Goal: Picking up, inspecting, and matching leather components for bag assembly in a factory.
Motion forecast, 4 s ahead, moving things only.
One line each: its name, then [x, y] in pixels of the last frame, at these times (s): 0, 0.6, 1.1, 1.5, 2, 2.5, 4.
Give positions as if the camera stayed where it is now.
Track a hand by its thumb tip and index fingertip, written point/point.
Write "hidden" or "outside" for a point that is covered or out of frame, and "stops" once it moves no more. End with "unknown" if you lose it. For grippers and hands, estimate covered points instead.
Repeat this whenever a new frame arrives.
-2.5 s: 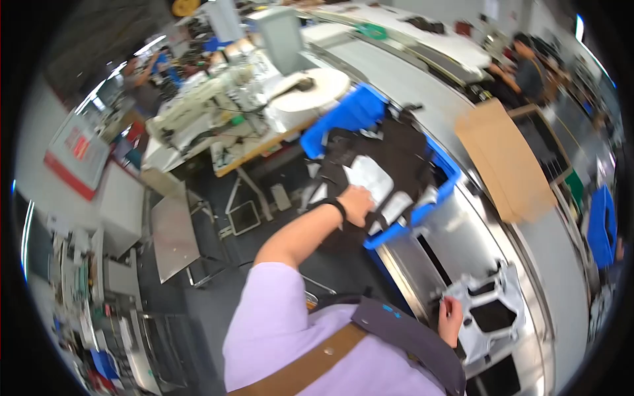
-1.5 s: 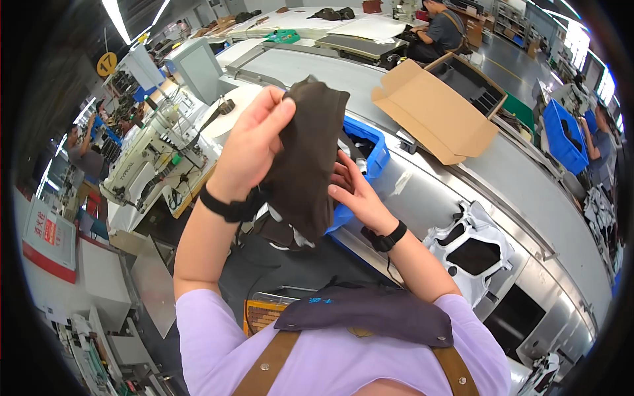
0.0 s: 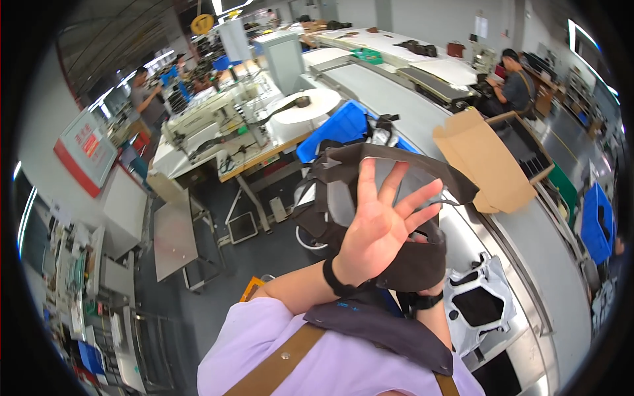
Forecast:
dark brown leather bag shell with grey lining: [396, 213] [405, 240] [401, 286] [380, 262] [386, 251] [376, 266] [405, 232]
left hand: [388, 217]/[372, 149] [385, 290]/[377, 281] [396, 287]/[405, 297] [351, 214]/[357, 228] [359, 241]/[370, 218] [350, 250]/[356, 231] [319, 232]/[360, 237]
right hand: [431, 249]/[411, 230] [389, 252]/[396, 219] [385, 225]/[375, 208] [396, 269]/[393, 262] [396, 245]/[394, 239] [409, 278]/[403, 280] [464, 198]/[461, 189]

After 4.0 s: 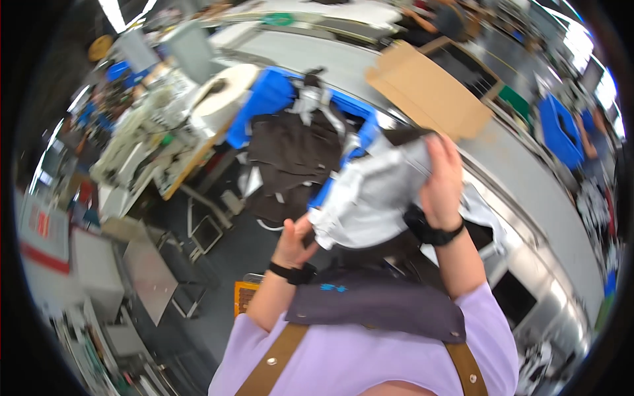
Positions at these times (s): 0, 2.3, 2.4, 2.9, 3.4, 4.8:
dark brown leather bag shell with grey lining: [374, 193] [460, 242] [464, 243] [466, 247] stops
left hand: [281, 220]/[327, 209] [410, 237]/[407, 226] [414, 241]/[412, 232] [455, 229]/[447, 226] [452, 251]/[450, 249] [452, 197]/[449, 186]
right hand: [432, 140]/[426, 131] [472, 264]/[476, 256] [473, 252]/[477, 242] [469, 259]/[466, 247] [463, 257]/[468, 238] [494, 250]/[492, 253]

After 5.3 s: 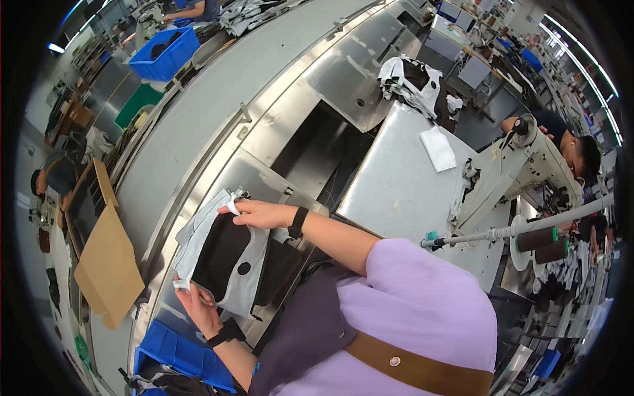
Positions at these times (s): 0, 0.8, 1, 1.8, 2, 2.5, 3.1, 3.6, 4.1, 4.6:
dark brown leather bag shell with grey lining: [238, 259] [245, 242] [238, 231] stops
dark brown leather bag shell with grey lining: hidden [197, 394] [197, 394] [182, 394] outside hidden [116, 390] [140, 345] [179, 357] [185, 370]
left hand: [191, 282]/[177, 273] [205, 274]/[203, 274] [192, 323]/[187, 323] outside outside unknown
right hand: [236, 219]/[223, 211] [251, 207]/[237, 187] [259, 207]/[247, 191] [225, 292]/[219, 289] [225, 333]/[220, 331] [192, 391]/[167, 381] [141, 363]/[143, 362] [113, 283]/[109, 294] [166, 358]/[156, 349] [180, 369]/[164, 367]

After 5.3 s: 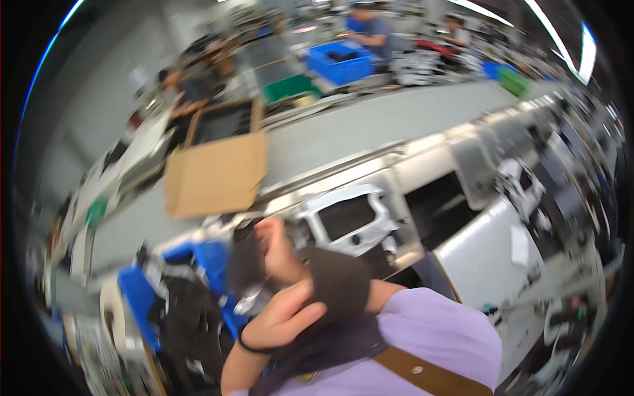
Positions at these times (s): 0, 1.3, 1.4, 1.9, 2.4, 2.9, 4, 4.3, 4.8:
dark brown leather bag shell with grey lining: [312, 277] [299, 263] [293, 260] [293, 269] [305, 295] [317, 288] [350, 257] [352, 260] [347, 265]
left hand: [319, 308]/[328, 293] [258, 296]/[268, 274] [251, 284]/[249, 260] [236, 287]/[237, 277] [248, 315]/[243, 312] [263, 308]/[253, 300] [316, 293]/[314, 286] [337, 281]/[328, 283] [328, 269]/[322, 267]
right hand: [252, 242]/[257, 223] [280, 247]/[294, 249] [280, 242]/[290, 255] [327, 280]/[326, 249] [344, 275]/[341, 265] [362, 269]/[362, 264] [391, 246]/[389, 244] [345, 247]/[358, 253] [358, 264]/[348, 253]

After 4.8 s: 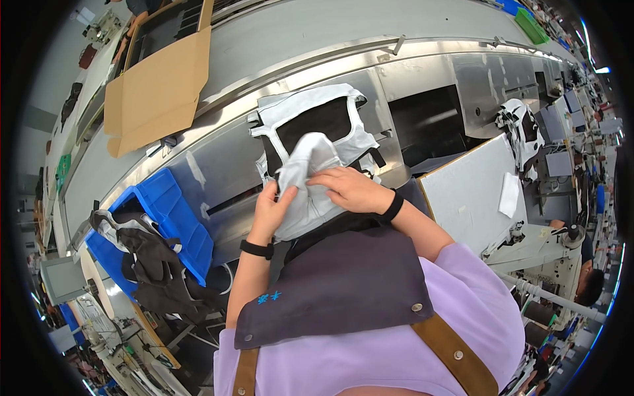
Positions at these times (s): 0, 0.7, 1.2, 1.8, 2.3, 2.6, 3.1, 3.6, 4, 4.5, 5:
dark brown leather bag shell with grey lining: [315, 190] [409, 181] [456, 162] [363, 161] [382, 155] [395, 139] [365, 139] [346, 144] [288, 179] [212, 258] [212, 258]
dark brown leather bag shell with grey lining: [141, 247] [141, 247] [141, 247] [141, 247] [141, 247] [141, 247] [141, 247] [141, 247] [141, 247] [138, 243] [107, 222]
left hand: [292, 193]/[286, 188] [264, 191]/[289, 172] [331, 86]/[341, 85] [290, 163]/[281, 157] [294, 175]/[298, 180] [278, 156]/[283, 159] [291, 177]/[280, 164] [282, 185]/[279, 181] [284, 196]/[282, 191] [149, 255]/[146, 260] [84, 220]/[83, 210]
right hand: [328, 193]/[317, 177] [360, 170]/[352, 173] [441, 241]/[433, 236] [285, 199]/[289, 180] [374, 120]/[370, 115] [383, 163]/[379, 155] [350, 155]/[353, 149] [363, 170]/[356, 166] [369, 157]/[358, 154] [347, 135]/[346, 123] [315, 157]/[312, 151]

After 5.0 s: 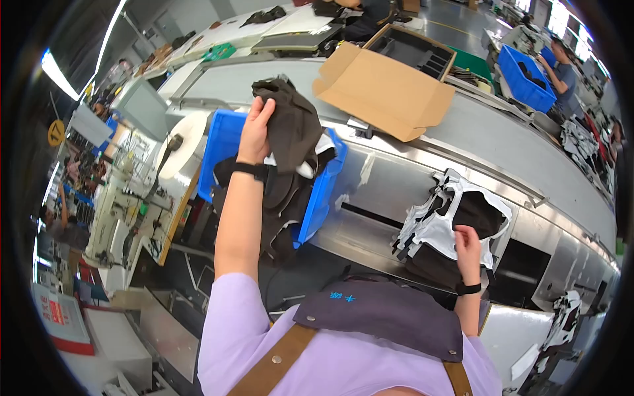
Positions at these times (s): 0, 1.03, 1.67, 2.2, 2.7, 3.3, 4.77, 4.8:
dark brown leather bag shell with grey lining: [292, 129] [376, 221] [365, 229] [392, 228] [401, 229] [434, 253] [520, 280] [520, 278]
left hand: [270, 102]/[276, 97] [362, 171]/[387, 178] [336, 251]/[336, 193] [348, 208]/[351, 200] [373, 216]/[376, 210] [471, 227]/[476, 210] [458, 266]/[470, 260] [457, 263]/[469, 258]
right hand: [456, 234]/[457, 230] [404, 252]/[403, 230] [383, 190]/[367, 188] [409, 181]/[414, 163] [374, 248]/[372, 233] [409, 233]/[410, 221] [561, 290]/[564, 275] [561, 289]/[564, 272]

